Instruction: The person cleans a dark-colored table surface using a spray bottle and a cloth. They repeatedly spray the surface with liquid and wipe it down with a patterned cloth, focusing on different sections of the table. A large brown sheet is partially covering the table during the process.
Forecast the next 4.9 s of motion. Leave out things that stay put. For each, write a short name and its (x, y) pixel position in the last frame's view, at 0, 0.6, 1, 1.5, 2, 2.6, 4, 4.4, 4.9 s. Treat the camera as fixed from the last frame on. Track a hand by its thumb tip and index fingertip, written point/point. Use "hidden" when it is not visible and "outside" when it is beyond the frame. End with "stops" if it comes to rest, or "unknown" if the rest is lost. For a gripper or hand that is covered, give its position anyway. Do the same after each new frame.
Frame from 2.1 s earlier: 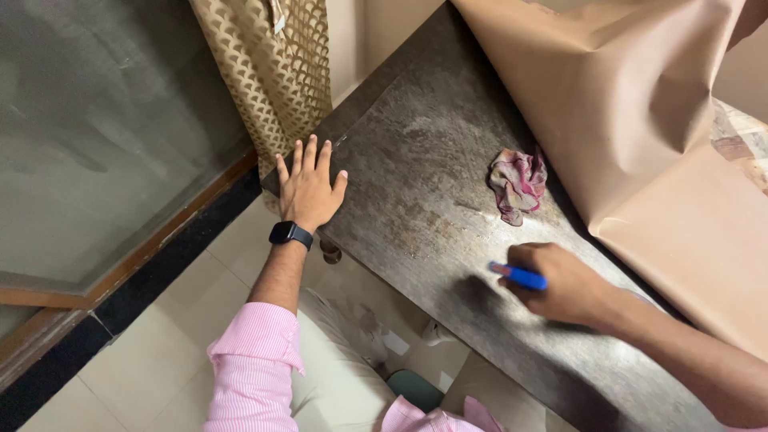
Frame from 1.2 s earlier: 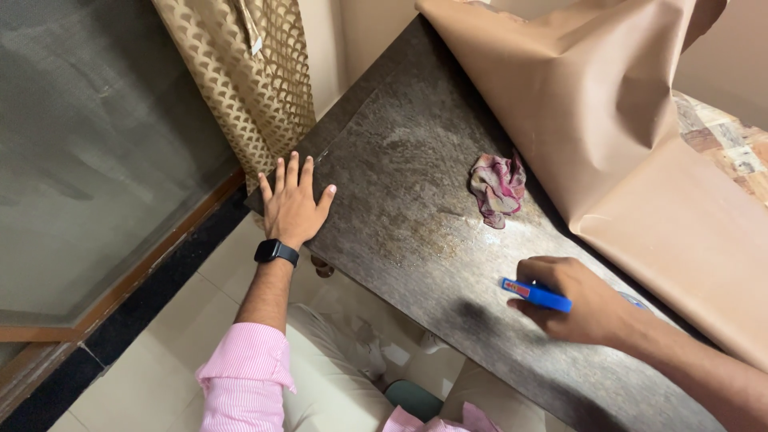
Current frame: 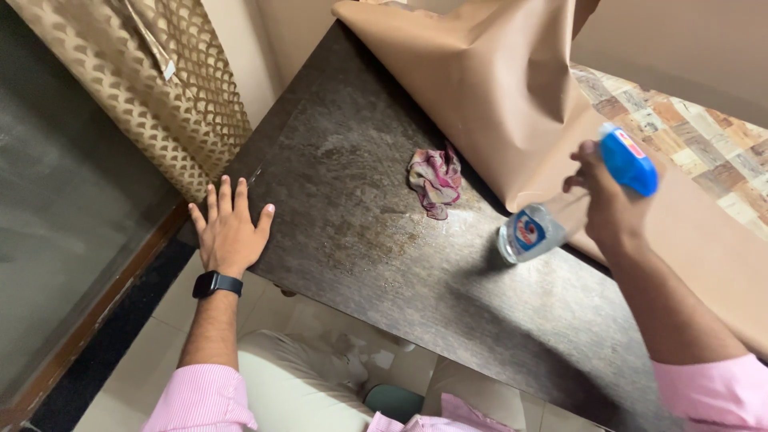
clear spray bottle with blue trigger head: (570, 214) (540, 187) stops
pink and grey patterned cloth: (434, 179) (434, 179) (434, 179) (433, 178) (431, 180) (430, 261) (383, 148) (381, 168) (404, 272)
right hand: (587, 146)/(590, 148) (530, 144)/(548, 123) (455, 215)/(506, 185) (404, 174)/(426, 139) (409, 191)/(420, 162) (416, 301)/(411, 252) (366, 158)/(363, 130) (366, 186)/(365, 151) (401, 307)/(386, 265)

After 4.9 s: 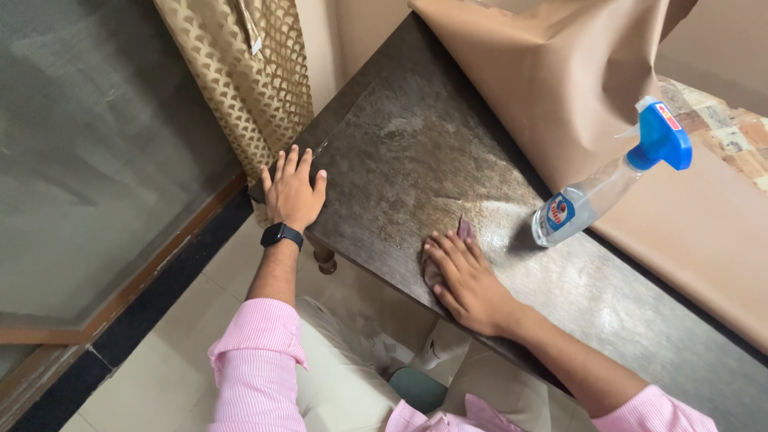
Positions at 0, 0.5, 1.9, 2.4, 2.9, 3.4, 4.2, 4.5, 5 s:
pink and grey patterned cloth: (446, 254) (428, 233) (388, 180) (410, 246) (409, 244) (375, 175) (352, 118) (360, 138) (377, 200)
right hand: (438, 287)/(430, 245) (419, 268)/(406, 230) (376, 207)/(368, 173) (405, 282)/(390, 244) (407, 285)/(391, 249) (373, 207)/(355, 173) (342, 147)/(333, 111) (353, 170)/(340, 133) (375, 240)/(357, 200)

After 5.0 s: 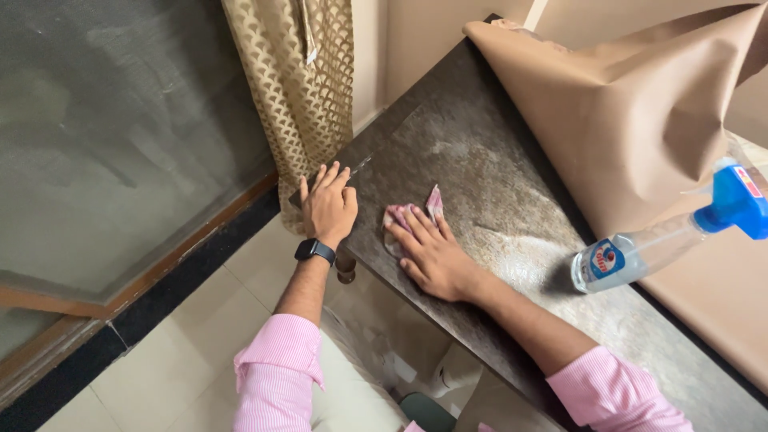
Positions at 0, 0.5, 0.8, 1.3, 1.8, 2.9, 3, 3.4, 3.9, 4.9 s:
pink and grey patterned cloth: (412, 224) (418, 261) (400, 222) (370, 155) (365, 140) (379, 223) (376, 220) (351, 192) (328, 176) (396, 244)
left hand: (346, 188)/(347, 170) (340, 187)/(340, 170) (344, 192)/(340, 170) (343, 204)/(333, 170) (336, 211)/(319, 171) (339, 233)/(304, 185) (338, 231)/(301, 185) (329, 228)/(292, 184) (322, 222)/(291, 182) (337, 210)/(323, 176)
right hand: (405, 264)/(390, 221) (417, 303)/(398, 264) (395, 255)/(378, 216) (358, 182)/(351, 148) (353, 169)/(346, 135) (376, 261)/(358, 224) (372, 256)/(353, 220) (346, 225)/(328, 190) (318, 204)/(305, 172) (391, 282)/(376, 245)

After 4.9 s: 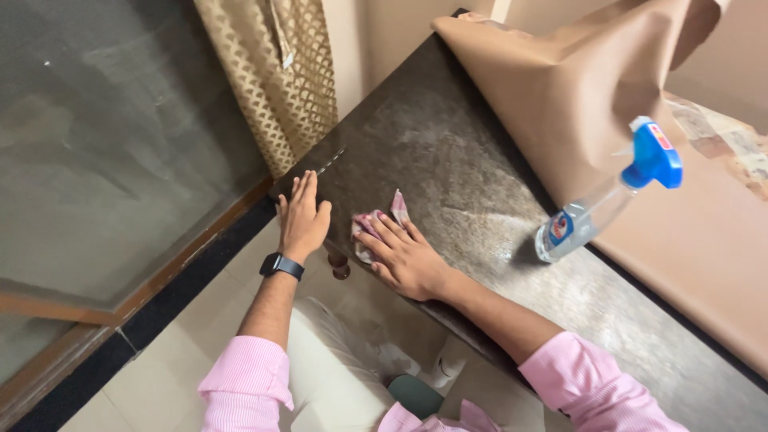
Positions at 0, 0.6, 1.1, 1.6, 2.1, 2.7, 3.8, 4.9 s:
pink and grey patterned cloth: (379, 230) (434, 186) (422, 129) (419, 127) (424, 178) (422, 214) (354, 120) (400, 189)
right hand: (377, 267)/(360, 233) (423, 212)/(417, 177) (408, 154)/(405, 121) (404, 150)/(406, 117) (413, 208)/(409, 173) (413, 248)/(403, 211) (340, 143)/(337, 115) (380, 230)/(387, 193)

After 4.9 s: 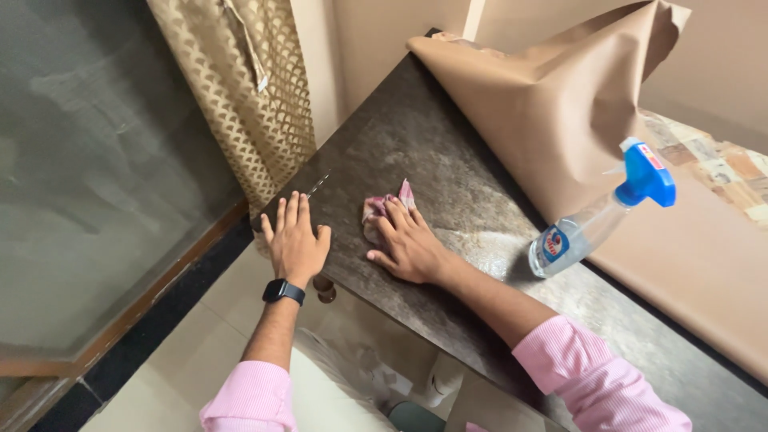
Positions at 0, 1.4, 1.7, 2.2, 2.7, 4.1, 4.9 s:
pink and grey patterned cloth: (388, 212) (389, 126) (385, 118) (384, 110) (382, 96) (384, 102) (413, 154)
right hand: (370, 254)/(374, 216) (374, 147)/(373, 118) (370, 137)/(369, 111) (369, 124)/(369, 101) (366, 111)/(368, 88) (370, 117)/(370, 95) (397, 175)/(401, 144)

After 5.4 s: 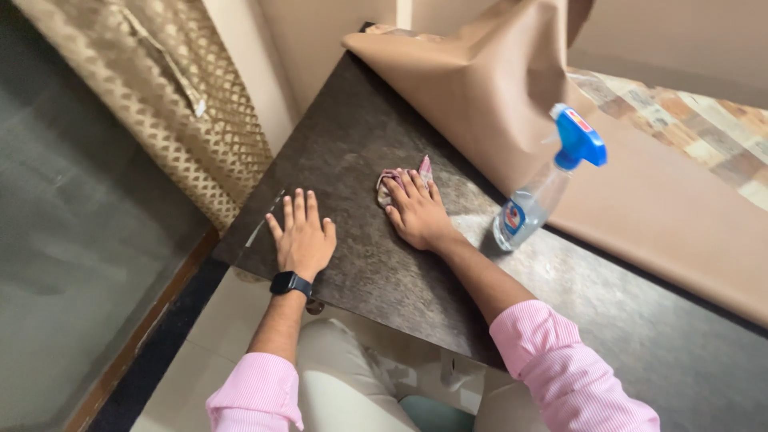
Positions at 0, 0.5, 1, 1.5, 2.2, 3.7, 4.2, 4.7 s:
pink and grey patterned cloth: (403, 185) (442, 218) (448, 184) (437, 146) (431, 140) (455, 276) (410, 236) (359, 206)
right hand: (389, 210)/(390, 178) (426, 243)/(428, 209) (428, 197)/(437, 167) (418, 154)/(433, 128) (414, 153)/(425, 127) (455, 302)/(438, 270) (405, 262)/(396, 226) (350, 231)/(342, 202)

